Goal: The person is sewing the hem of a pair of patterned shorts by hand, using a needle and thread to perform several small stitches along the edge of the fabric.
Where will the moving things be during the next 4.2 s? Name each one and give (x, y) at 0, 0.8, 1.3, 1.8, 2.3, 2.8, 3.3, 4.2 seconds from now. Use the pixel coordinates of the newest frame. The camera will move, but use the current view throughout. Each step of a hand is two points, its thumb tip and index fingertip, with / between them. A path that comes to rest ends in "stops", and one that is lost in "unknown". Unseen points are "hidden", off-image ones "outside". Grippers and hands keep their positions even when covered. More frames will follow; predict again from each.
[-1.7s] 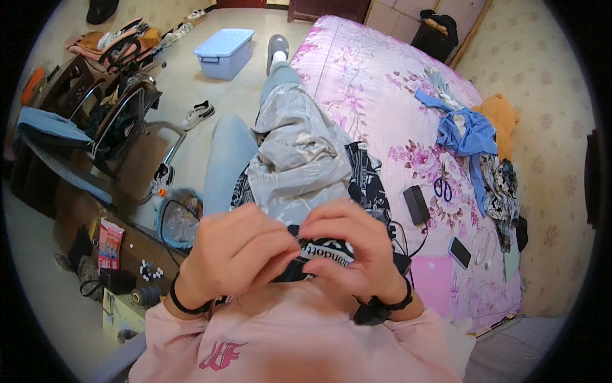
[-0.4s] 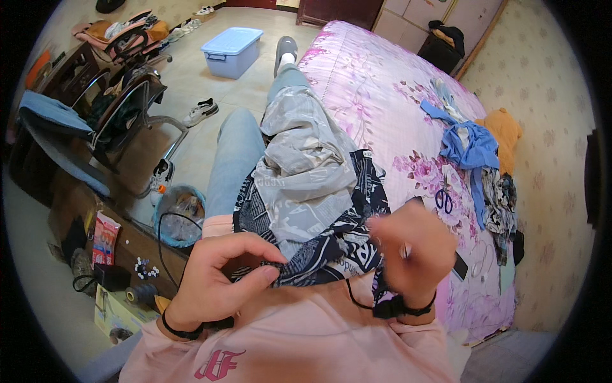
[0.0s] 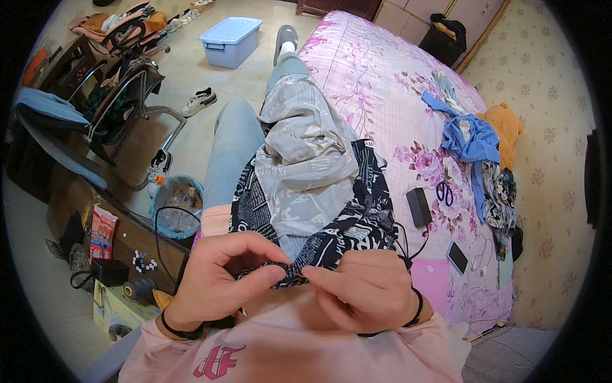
sewing needle with thread: (299, 272) (297, 273) (296, 274) (296, 273) (294, 272) hidden hidden (370, 150)
left hand: (277, 273)/(285, 257) (274, 276)/(279, 260) (274, 276)/(278, 261) (274, 277)/(276, 263) (278, 278)/(280, 263) (274, 282)/(280, 271) (278, 294)/(279, 284) (267, 255)/(267, 242)
right hand: (323, 286)/(309, 273) (315, 292)/(308, 274) (319, 287)/(305, 274) (315, 288)/(308, 272) (313, 289)/(307, 270) (291, 286)/(305, 259) (304, 292)/(312, 261) (376, 153)/(376, 152)

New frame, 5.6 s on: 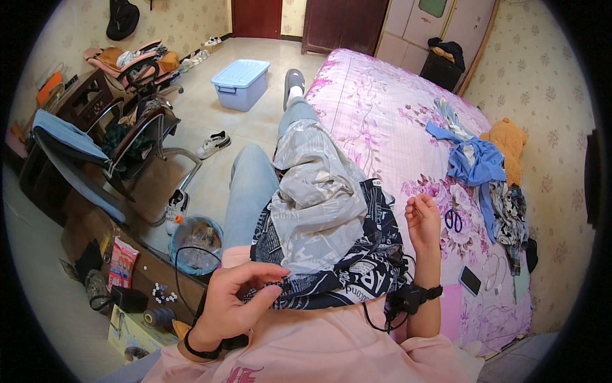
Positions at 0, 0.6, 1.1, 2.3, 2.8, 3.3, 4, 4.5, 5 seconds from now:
black and white patterned shorts: (319, 225) (319, 227) (320, 225) (322, 217) (322, 229) (325, 230) (319, 233) (315, 234) (314, 237)
sewing needle with thread: (413, 198) (423, 196) (422, 193) hidden hidden (313, 308) (304, 308) (302, 307) hidden
left hand: (271, 289)/(280, 279) (281, 299)/(282, 287) (275, 290)/(272, 279) (279, 295)/(280, 285) (282, 328)/(290, 322) (276, 327)/(290, 330) (279, 330)/(287, 328) (274, 329)/(284, 322) (277, 329)/(281, 321)
right hand: (417, 197)/(418, 197) (430, 194)/(430, 194) (427, 192)/(429, 191) (298, 262)/(296, 259) (326, 297)/(324, 301) (329, 308)/(321, 304) (326, 306)/(313, 303) (329, 301)/(312, 299) (320, 298)/(305, 296)

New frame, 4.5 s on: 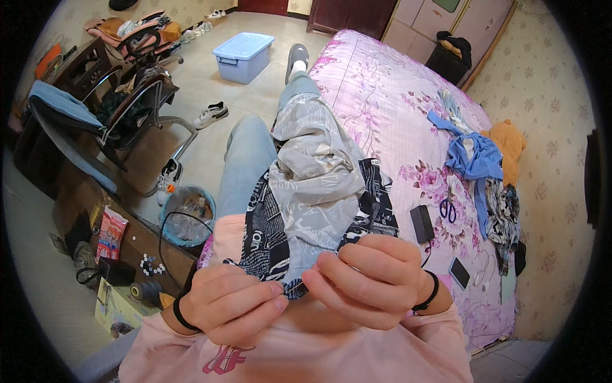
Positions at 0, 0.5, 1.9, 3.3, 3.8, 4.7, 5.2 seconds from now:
black and white patterned shorts: (318, 203) (317, 206) (310, 207) (305, 206) stops
sewing needle with thread: (300, 282) hidden hidden (403, 111) (406, 109) hidden hidden
left hand: (268, 306)/(280, 297) (271, 306)/(277, 296) (273, 273)/(272, 260) (271, 279)/(274, 264) (268, 266)/(270, 250) (258, 262)/(260, 256) (259, 268)/(261, 257)
right hand: (329, 277)/(313, 273) (320, 273)/(305, 269) (344, 205)/(345, 197) (406, 111)/(405, 110) (409, 111)/(407, 109) (334, 160)/(332, 162) (317, 291)/(316, 286)

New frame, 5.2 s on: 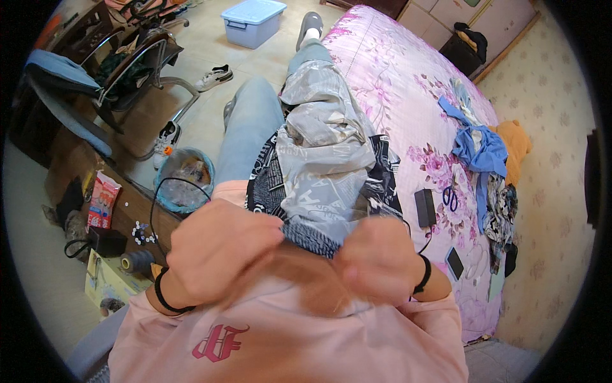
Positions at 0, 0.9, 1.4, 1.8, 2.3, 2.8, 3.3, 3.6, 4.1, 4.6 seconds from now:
sewing needle with thread: hidden hidden hidden hidden (289, 282) (314, 278) (371, 292) (511, 206) (527, 213) (346, 252)
left hand: (268, 241)/(272, 229) (268, 285)/(276, 280) (269, 282)/(278, 272) (275, 281)/(284, 263) (281, 263)/(274, 265) (288, 259)/(270, 255) (283, 239)/(270, 232) (282, 235)/(269, 228) (274, 227)/(273, 214) (273, 238)/(275, 219)
right hand: (331, 270)/(333, 266) (334, 260)/(320, 258) (332, 259)/(318, 254) (327, 253)/(313, 241) (309, 276)/(302, 257) (311, 267)/(306, 256) (406, 297)/(414, 291) (522, 217)/(524, 215) (529, 221)/(531, 217) (361, 257)/(358, 246)

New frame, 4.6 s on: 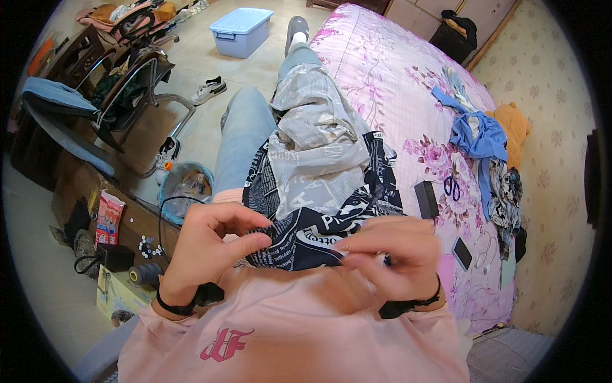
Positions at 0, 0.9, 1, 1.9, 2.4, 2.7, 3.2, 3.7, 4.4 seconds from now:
sewing needle with thread: (334, 252) (284, 248) (284, 247) hidden hidden hidden hidden hidden hidden
left hand: (266, 242)/(267, 224) (270, 249)/(268, 230) (268, 248)/(266, 230) (262, 238)/(261, 228) (279, 280)/(276, 260) (275, 278)/(283, 272) (271, 282)/(284, 280) (269, 287)/(284, 283) (272, 291)/(285, 286)
right hand: (350, 257)/(344, 246) (301, 255)/(287, 243) (299, 254)/(287, 243) (285, 254)/(285, 247) (295, 272)/(295, 269) (297, 275)/(300, 272) (302, 279)/(304, 278) stops

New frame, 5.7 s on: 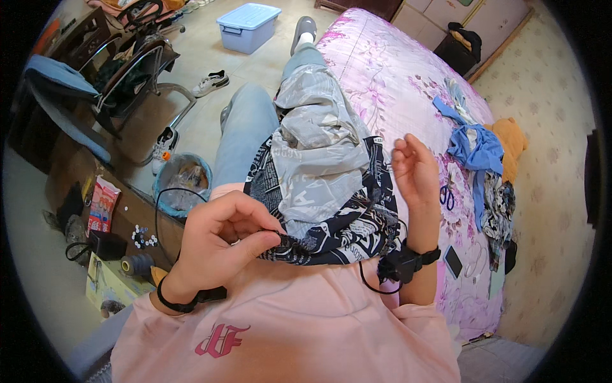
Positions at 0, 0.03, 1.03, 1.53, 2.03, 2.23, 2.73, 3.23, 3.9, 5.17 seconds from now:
sewing needle with thread: (401, 141) (408, 144) (420, 150) (422, 149) (423, 148) (434, 148) hidden hidden (300, 259) (292, 263)
left hand: (274, 240)/(270, 223) (275, 241)/(271, 223) (274, 245)/(283, 235) (272, 258)/(280, 240) (272, 256)/(280, 228) (266, 253)/(281, 229) (273, 253)/(274, 241) (275, 280)/(287, 262) (274, 288)/(280, 287) (275, 286)/(282, 283)
right hand: (415, 139)/(408, 140) (417, 142)/(411, 142) (424, 158)/(421, 151) (426, 158)/(422, 151) (429, 158)/(427, 151) (438, 154)/(436, 147) (398, 171)/(398, 164) (324, 252)/(308, 240) (331, 259)/(320, 248) (327, 263)/(310, 257)

